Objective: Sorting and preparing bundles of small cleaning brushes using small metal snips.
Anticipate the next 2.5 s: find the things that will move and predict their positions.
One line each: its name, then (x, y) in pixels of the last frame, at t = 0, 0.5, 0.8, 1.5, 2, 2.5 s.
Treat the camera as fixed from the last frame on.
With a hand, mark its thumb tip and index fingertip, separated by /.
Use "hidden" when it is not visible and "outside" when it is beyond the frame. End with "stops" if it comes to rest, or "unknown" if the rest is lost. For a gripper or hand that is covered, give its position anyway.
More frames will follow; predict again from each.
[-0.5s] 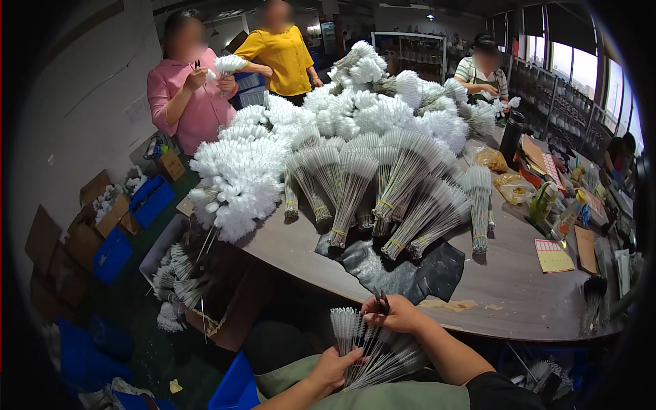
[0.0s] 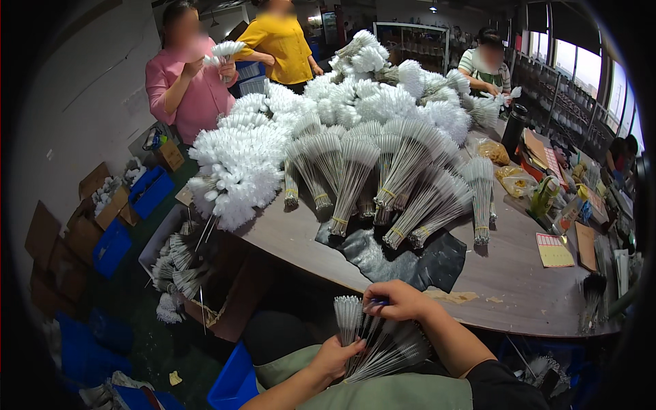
small dark-handled metal snips: (377, 302) (378, 290) (386, 296) (392, 297) (382, 289) (382, 291)
right hand: (370, 314)/(367, 303) (375, 310)/(372, 299) (380, 315)/(375, 301) (383, 311)/(379, 308) (370, 309)/(371, 302) (368, 315)/(371, 306)

